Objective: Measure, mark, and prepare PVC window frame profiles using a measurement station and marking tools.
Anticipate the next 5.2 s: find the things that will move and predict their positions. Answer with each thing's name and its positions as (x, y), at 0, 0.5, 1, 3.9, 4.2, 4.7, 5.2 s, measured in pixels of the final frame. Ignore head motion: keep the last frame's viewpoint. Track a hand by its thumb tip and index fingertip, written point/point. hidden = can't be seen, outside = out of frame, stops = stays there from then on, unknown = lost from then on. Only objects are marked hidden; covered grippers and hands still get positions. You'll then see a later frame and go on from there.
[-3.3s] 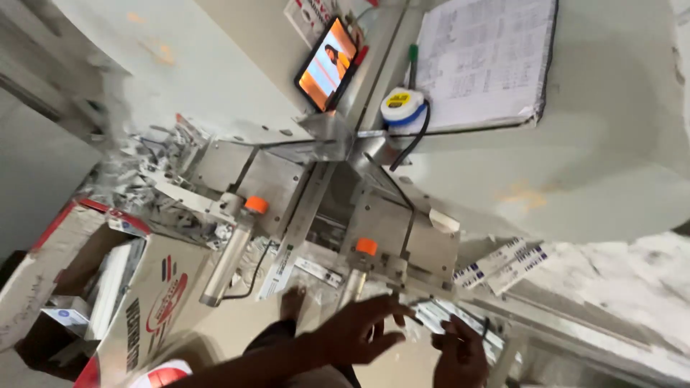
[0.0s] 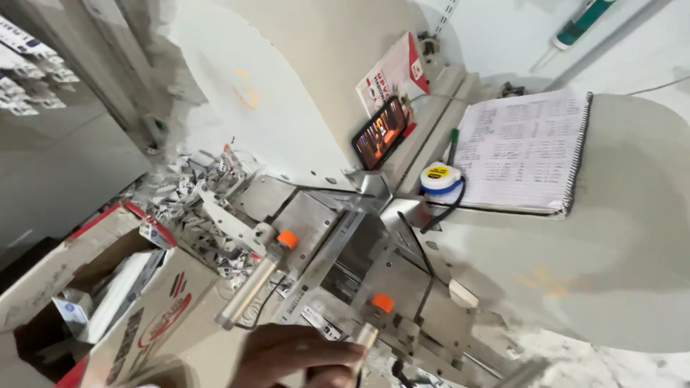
pair of white T-PLAST PVC profiles: hidden hidden (352, 292) (420, 259) (416, 252) (415, 247) (374, 208)
left hand: (350, 366)/(355, 346) outside (379, 350)/(376, 323) (400, 311)/(397, 297) (406, 278)/(402, 273) (405, 270)/(400, 273) (406, 244)/(405, 247)

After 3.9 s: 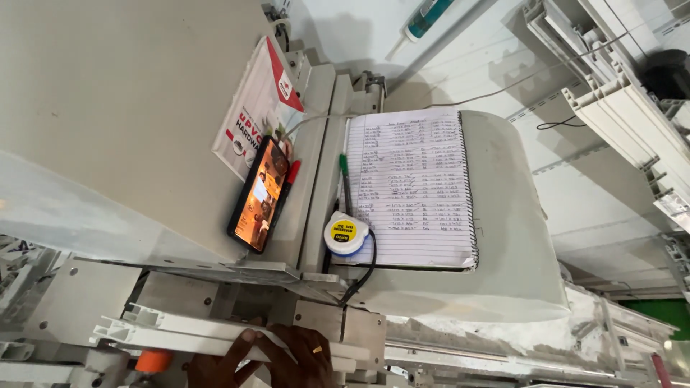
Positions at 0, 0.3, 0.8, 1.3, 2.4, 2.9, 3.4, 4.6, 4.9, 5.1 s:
pair of white T-PLAST PVC profiles: (232, 338) (232, 322) (231, 322) (184, 300) outside outside stops
blue and white tape measure: (345, 234) (345, 234) (345, 234) (345, 234) (345, 234) (345, 234) (345, 234) (310, 213) (318, 243) (334, 345)
dark marker pen with green end: (347, 189) (347, 189) (347, 189) (347, 189) (347, 189) (347, 189) (309, 151) (343, 175) (375, 155) (406, 190)
green pen cap: (344, 164) (344, 164) (344, 164) (344, 164) (344, 164) (344, 164) (278, 150) (292, 206) (296, 227) (296, 227)
left hand: (255, 366)/(250, 348) (255, 321)/(251, 313) (248, 316)/(246, 318) (230, 300)/(235, 296) outside outside (231, 354)/(224, 304) (302, 233)/(296, 195) (316, 271)/(294, 228) outside/(311, 314)
right hand: (264, 362)/(261, 336) (264, 353)/(268, 343) (271, 351)/(271, 329) (255, 330)/(256, 305) (225, 333)/(217, 307) (276, 175)/(283, 146) (304, 158)/(302, 152) (339, 187)/(340, 180) (372, 169)/(358, 161) (402, 184)/(384, 172)

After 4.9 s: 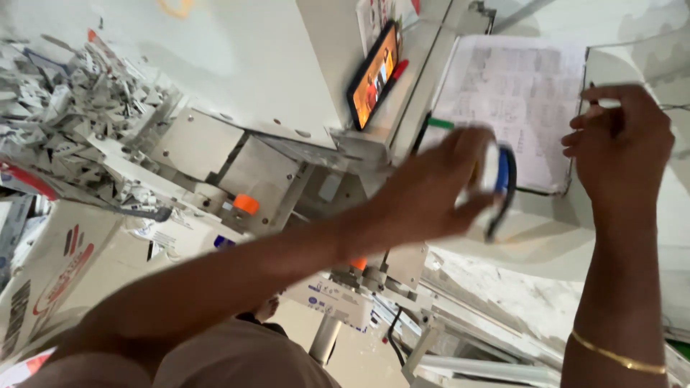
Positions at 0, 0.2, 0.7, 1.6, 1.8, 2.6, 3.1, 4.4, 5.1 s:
blue and white tape measure: (491, 172) (487, 278) (459, 316) (449, 316) (450, 318) (449, 319) (448, 318) (392, 298) (375, 301)
dark marker pen with green end: (592, 102) (602, 159) outside (677, 175) (677, 174) (675, 170) (674, 165) (423, 250) (373, 248)
left hand: (494, 200)/(491, 143) (489, 318)/(484, 239) (457, 352)/(443, 288) (443, 350)/(436, 290) (444, 354)/(439, 297) (446, 355)/(438, 296) (446, 352)/(439, 294) (405, 332)/(389, 281) (350, 291)/(345, 272)
right hand: (603, 115)/(586, 99) (620, 148)/(604, 125) (658, 157)/(645, 156) (652, 165)/(645, 160) (655, 160)/(646, 159) (651, 161)/(645, 158) (651, 157)/(646, 152) (423, 306)/(405, 265) (348, 301)/(365, 280)

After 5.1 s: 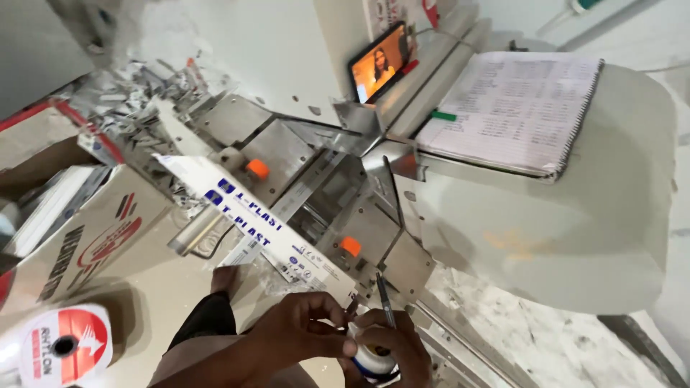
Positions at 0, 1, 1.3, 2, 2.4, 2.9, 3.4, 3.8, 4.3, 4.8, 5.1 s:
pair of white T-PLAST PVC profiles: (259, 226) (259, 226) (259, 226) (259, 226) (259, 226) (232, 188) (241, 190) (236, 173) (249, 166) stops
blue and white tape measure: (373, 356) (366, 295) (348, 276) (343, 268) (338, 261) (336, 260) (346, 266) stops
dark marker pen with green end: (385, 302) (355, 255) (340, 239) (337, 231) (333, 226) (329, 221) (339, 226) (339, 234) (344, 232) stops
left hand: (346, 342)/(343, 322) (250, 251)/(244, 251) (301, 274)/(291, 277) (318, 283)/(307, 284) (313, 281)/(299, 240) (288, 247)/(311, 219) (271, 231)/(295, 205) (269, 219)/(294, 203) (315, 263)/(325, 224) (326, 269)/(324, 235) (326, 262)/(324, 237)
right hand: (343, 351)/(365, 334) (345, 292)/(347, 275) (329, 270)/(336, 256) (328, 262)/(332, 248) (324, 255)/(329, 242) (323, 252)/(329, 240) (330, 258)/(337, 242) (327, 259)/(335, 247) (335, 254)/(339, 244) (330, 250)/(335, 242) (333, 255)/(337, 244)

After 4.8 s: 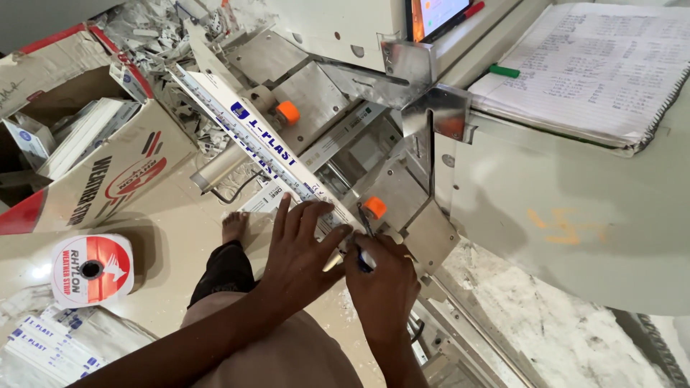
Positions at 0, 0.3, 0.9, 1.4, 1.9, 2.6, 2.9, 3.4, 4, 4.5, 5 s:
blue and white tape measure: (364, 259) (366, 264) (365, 266) (364, 271) (373, 268) (372, 257) (374, 262) (374, 262) (374, 262) (374, 262) (378, 248)
dark marker pen with green end: (365, 223) (367, 226) (366, 225) (367, 228) (385, 219) (420, 270) (387, 264) (371, 261) (372, 263) (370, 267) (396, 259)
left hand: (345, 263)/(346, 229) (345, 256)/(346, 231) (346, 252)/(340, 223) (347, 253)/(343, 223) (349, 252)/(344, 225) (343, 250)/(339, 224) (343, 252)/(338, 225) (347, 253)/(340, 220) (351, 251)/(346, 223) (351, 257)/(345, 223) (356, 242)/(347, 214)
right hand: (350, 246)/(357, 237) (353, 250)/(358, 239) (347, 255)/(359, 239) (339, 266)/(359, 241) (343, 266)/(368, 233) (387, 242)/(389, 231) (362, 246)/(364, 238) (352, 255)/(353, 238) (356, 258)/(357, 238) (353, 263)/(353, 244) (381, 242)/(381, 223)

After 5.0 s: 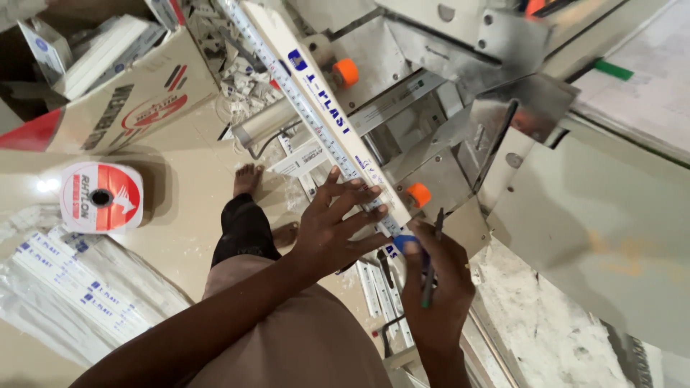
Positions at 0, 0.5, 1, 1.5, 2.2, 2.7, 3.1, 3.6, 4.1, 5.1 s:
pair of white T-PLAST PVC profiles: (329, 124) (329, 124) (339, 161) (332, 174) (325, 177) (340, 166) (383, 182) (339, 210) stops
blue and white tape measure: (410, 247) (404, 240) (433, 226) (574, 126) (586, 220) stops
dark marker pen with green end: (432, 264) (424, 246) (462, 264) (617, 127) (470, 261) (382, 242) (382, 253) (403, 273) (394, 283) (397, 283)
left hand: (386, 236)/(384, 207) (383, 255)/(383, 212) (327, 183)/(302, 169) (342, 194)/(315, 191) (340, 187)/(323, 190) (302, 225)/(300, 203) (294, 205)/(281, 185) (276, 182)/(267, 171) (314, 180)/(295, 185) (310, 176)/(289, 179)
right hand: (419, 244)/(421, 224) (400, 243)/(407, 221) (425, 225)/(441, 207) (594, 103)/(620, 108) (476, 224)/(471, 203) (380, 223)/(385, 206) (369, 234)/(384, 220) (384, 244)/(394, 234) (366, 267)/(374, 258) (373, 260)/(381, 253)

